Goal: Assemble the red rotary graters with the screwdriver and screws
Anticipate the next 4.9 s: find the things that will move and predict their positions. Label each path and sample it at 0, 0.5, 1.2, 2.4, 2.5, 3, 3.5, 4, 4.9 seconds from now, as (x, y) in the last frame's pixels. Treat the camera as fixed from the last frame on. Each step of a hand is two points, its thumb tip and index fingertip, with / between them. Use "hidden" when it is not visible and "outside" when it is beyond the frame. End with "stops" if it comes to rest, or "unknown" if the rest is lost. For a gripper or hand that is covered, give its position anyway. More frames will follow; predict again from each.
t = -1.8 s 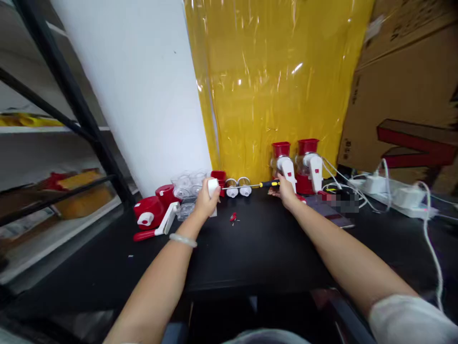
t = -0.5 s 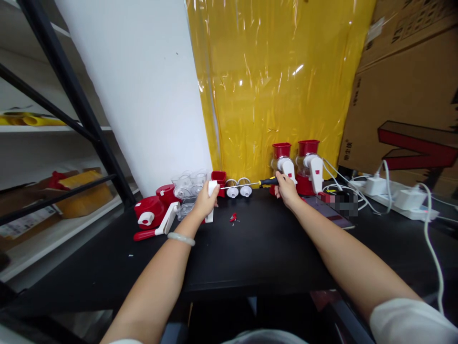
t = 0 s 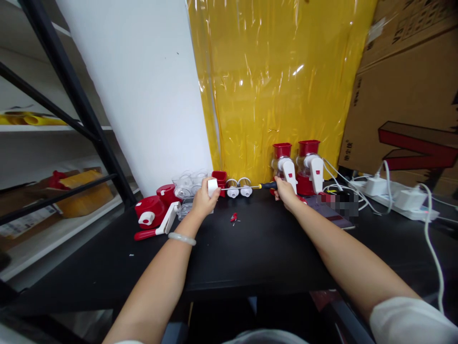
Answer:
white crank handle with red grip: (213, 191) (213, 204) (213, 200) (214, 204) (214, 206) (214, 201) (214, 190) (215, 206) (216, 206)
left hand: (219, 188)/(213, 180) (222, 186)/(220, 190) (221, 186)/(218, 187) (224, 186)/(220, 190) (224, 186)/(221, 192) (222, 185)/(218, 187) (223, 190)/(216, 179) (225, 184)/(223, 190) (220, 182)/(221, 191)
right hand: (273, 176)/(274, 186) (278, 176)/(276, 174) (276, 171)/(276, 178) (281, 175)/(276, 173) (279, 173)/(277, 173) (278, 172)/(277, 176) (275, 176)/(271, 185) (285, 174)/(279, 172) (279, 174)/(278, 175)

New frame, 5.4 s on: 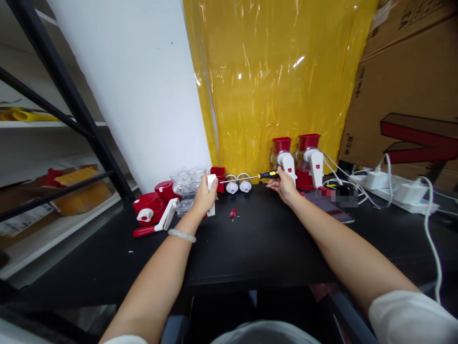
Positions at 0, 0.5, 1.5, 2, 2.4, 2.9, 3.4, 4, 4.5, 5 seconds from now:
white crank handle with red grip: (212, 195) (211, 184) (213, 207) (212, 193) (213, 184) (212, 203) (213, 204) (209, 185) (213, 197) (216, 206)
left hand: (217, 180)/(214, 179) (216, 182)/(211, 173) (222, 183)/(222, 192) (218, 181)/(215, 177) (220, 184)/(215, 173) (218, 178)/(219, 187) (220, 179)/(220, 189) (214, 184)/(209, 175) (221, 181)/(220, 182) (222, 180)/(229, 193)
right hand: (278, 166)/(274, 174) (276, 168)/(274, 178) (275, 167)/(276, 170) (275, 168)/(272, 174) (273, 170)/(270, 180) (279, 168)/(273, 168) (276, 164)/(276, 169) (274, 167)/(271, 176) (282, 166)/(277, 170) (280, 166)/(281, 168)

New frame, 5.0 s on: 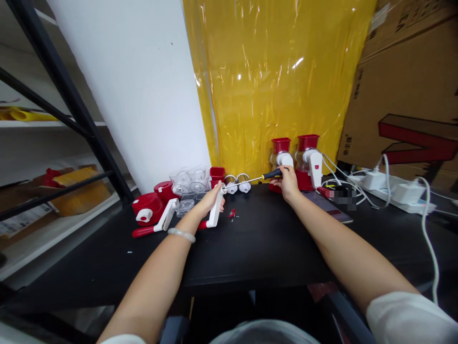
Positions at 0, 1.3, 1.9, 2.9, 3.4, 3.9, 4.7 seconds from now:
left hand: (222, 180)/(228, 194) (211, 172)/(229, 178) (210, 172)/(231, 181) (216, 174)/(228, 181) stops
right hand: (279, 166)/(281, 168) (289, 157)/(288, 165) (288, 156)/(288, 165) (287, 158)/(289, 162) (287, 158)/(289, 162) (282, 165)/(280, 162) (285, 161)/(287, 160)

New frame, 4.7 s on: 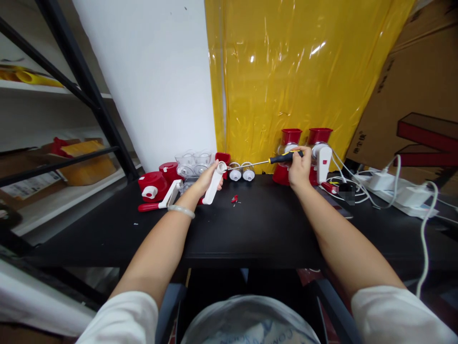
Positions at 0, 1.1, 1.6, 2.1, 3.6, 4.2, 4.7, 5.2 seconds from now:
black and yellow screwdriver: (267, 161) (264, 163) (265, 164) (262, 171) (258, 185) (259, 185) (263, 185) (263, 184)
white crank handle with red grip: (213, 185) (213, 187) (215, 186) (211, 199) (205, 200) stops
clear plastic grater housing: (203, 162) (203, 162) (203, 162) (203, 162) (204, 167) (206, 161) (232, 171) (230, 178)
left hand: (218, 158)/(231, 169) (220, 161)/(226, 173) (222, 161)/(226, 169) (226, 178)/(220, 182) (205, 161)/(205, 157) (207, 146)/(204, 143) (236, 155)/(236, 155) (231, 167)/(233, 168)
right hand: (293, 151)/(295, 151) (285, 151)/(287, 153) (287, 150)/(288, 157) (280, 158)/(282, 162) (267, 187)/(266, 182) (269, 188)/(266, 183) (273, 186)/(270, 182) (273, 186)/(271, 182)

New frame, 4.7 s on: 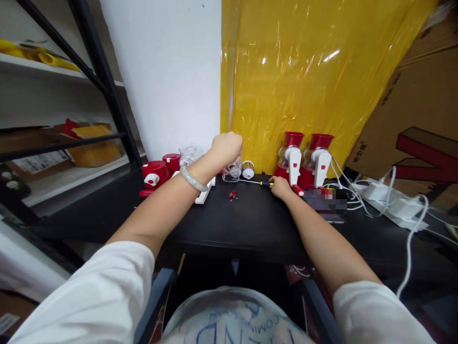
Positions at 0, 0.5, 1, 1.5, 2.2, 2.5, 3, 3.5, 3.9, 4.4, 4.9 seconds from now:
black and yellow screwdriver: (260, 183) (261, 183) (260, 183) (260, 183) (260, 184) (259, 183) (252, 178) stops
clear plastic grater housing: (232, 166) (230, 173) (226, 176) stops
small clear plastic cover: hidden hidden hidden hidden (192, 173) (211, 146) (222, 140) (223, 140) (225, 149) (227, 157) (227, 159)
left hand: (237, 152)/(237, 152) (231, 163)/(233, 164) (231, 168)/(232, 163) (198, 177)/(199, 167) (195, 181)/(195, 167) (213, 151)/(216, 145) (231, 148)/(221, 144) (231, 141)/(218, 139) (222, 144)/(219, 150) (221, 147)/(217, 145) (225, 160)/(226, 156)
right hand: (271, 186)/(269, 182) (271, 186)/(269, 182) (271, 187)/(269, 182) (269, 186)/(269, 182) (267, 186)/(268, 183) (264, 176)/(264, 175) (220, 134)/(218, 136) (217, 153)/(218, 136) (224, 156)/(223, 145) (227, 163)/(222, 154) (228, 166)/(222, 156)

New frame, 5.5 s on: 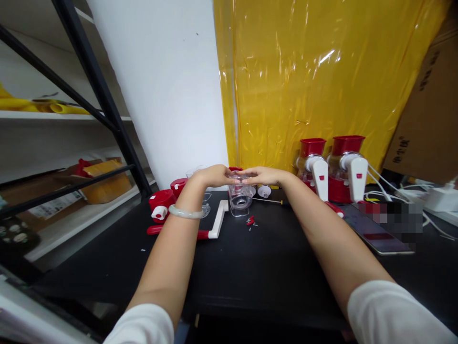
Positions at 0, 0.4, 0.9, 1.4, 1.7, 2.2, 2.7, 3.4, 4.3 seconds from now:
black and yellow screwdriver: (278, 202) (278, 202) (278, 202) (278, 202) (278, 202) (278, 202) (278, 202) (278, 202) (285, 197)
left hand: (239, 184)/(236, 183) (239, 184)/(235, 184) (238, 184)/(234, 182) (233, 181)/(233, 179) (230, 179)/(231, 180) (236, 178)/(234, 177) (242, 194)/(236, 176) (246, 175)/(238, 159) (254, 230)/(249, 226)
right hand: (241, 184)/(232, 176) (242, 181)/(237, 175) (244, 179)/(242, 177) (245, 178)/(241, 176) (241, 174)/(241, 162) (240, 176)/(238, 170) (242, 174)/(246, 170) (269, 167)/(270, 164) (294, 198)/(295, 195)

